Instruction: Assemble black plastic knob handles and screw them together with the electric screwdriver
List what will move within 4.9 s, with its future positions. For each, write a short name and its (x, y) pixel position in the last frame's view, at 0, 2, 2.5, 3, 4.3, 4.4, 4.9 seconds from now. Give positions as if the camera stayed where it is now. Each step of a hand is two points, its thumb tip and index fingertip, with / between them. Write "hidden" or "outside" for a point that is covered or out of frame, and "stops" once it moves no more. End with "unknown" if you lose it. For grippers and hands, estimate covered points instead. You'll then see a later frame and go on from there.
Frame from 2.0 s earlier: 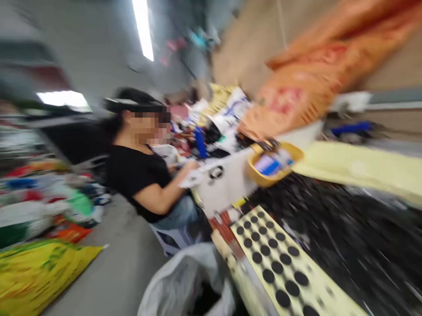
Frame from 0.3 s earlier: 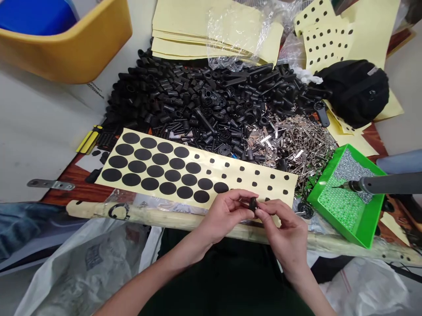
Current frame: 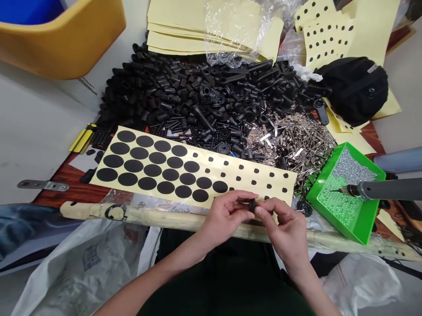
round black knob with metal pin: (253, 205) hidden hidden (250, 189) (271, 201) (267, 200) (266, 199)
black plastic handle piece: hidden hidden (79, 182) (180, 183) (248, 197) (246, 196) (248, 201)

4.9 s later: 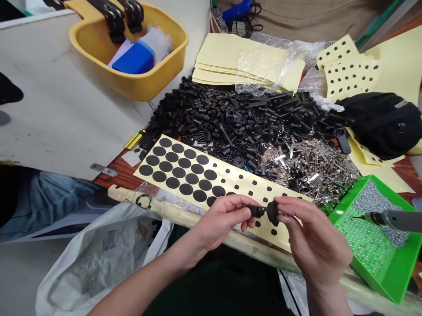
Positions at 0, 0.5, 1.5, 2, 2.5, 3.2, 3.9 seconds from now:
round black knob with metal pin: (272, 212) (267, 215) (258, 213) stops
left hand: (256, 213)/(259, 208) (255, 202)/(251, 219) (254, 213)/(253, 222) (255, 216)/(253, 220) (259, 217)/(255, 216) (258, 220)/(256, 217) (256, 222)/(255, 217)
right hand: (281, 215)/(279, 212) (276, 218)/(273, 217) (256, 220)/(256, 207) (254, 223)/(254, 211) (255, 221)/(256, 206) (257, 224)/(255, 212) (257, 222)/(255, 211)

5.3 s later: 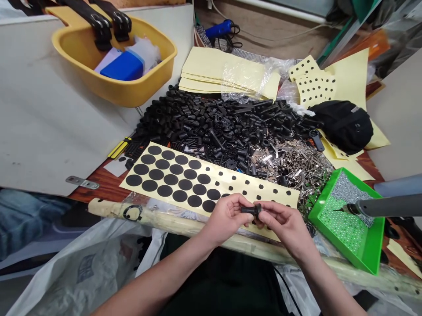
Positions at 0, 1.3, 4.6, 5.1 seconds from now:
round black knob with metal pin: (257, 211) (250, 204) hidden (245, 173)
black plastic handle piece: (248, 210) (241, 203) hidden (239, 173)
left hand: (256, 218)/(253, 209) (250, 208)/(244, 200) unknown
right hand: (258, 213)/(253, 206) (257, 203)/(256, 202) unknown

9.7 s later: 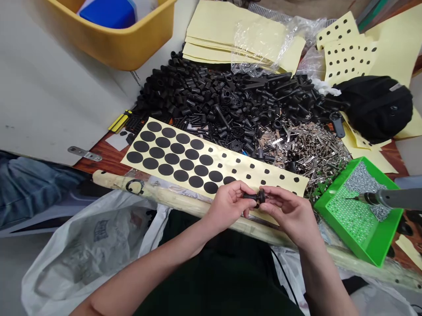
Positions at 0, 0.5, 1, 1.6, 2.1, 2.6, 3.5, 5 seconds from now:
round black knob with metal pin: (261, 197) (260, 200) (261, 206) (259, 203) (264, 202) (262, 206) (262, 203) (261, 201)
left hand: (257, 202)/(253, 197) (255, 203)/(254, 197) (255, 207)/(257, 204) (256, 205)/(254, 201) (260, 207)/(257, 203) (259, 209)/(254, 204) (260, 208)/(254, 203) (259, 201)/(255, 195)
right hand: (259, 205)/(260, 189) (258, 211)/(260, 197) (256, 214)/(260, 203) (258, 209)/(260, 198) (263, 209)/(264, 195) (259, 213)/(260, 200) (259, 211)/(260, 197) (263, 201)/(261, 193)

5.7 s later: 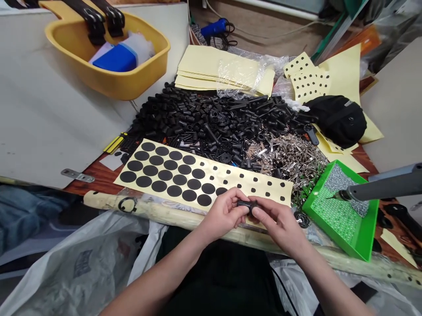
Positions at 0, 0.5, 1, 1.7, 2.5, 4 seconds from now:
black plastic handle piece: (243, 205) (245, 207) (243, 203) (241, 202) (252, 203) (250, 208)
left hand: (251, 208)/(246, 203) (252, 213)/(249, 207) (251, 208)/(247, 204) (251, 204)/(245, 203) (255, 210)/(254, 205) (254, 213)/(258, 218)
right hand: (252, 209)/(245, 201) (250, 204)/(245, 215) (251, 211)/(250, 200) (246, 211)/(247, 200) (258, 213)/(258, 199) (258, 216)/(257, 205)

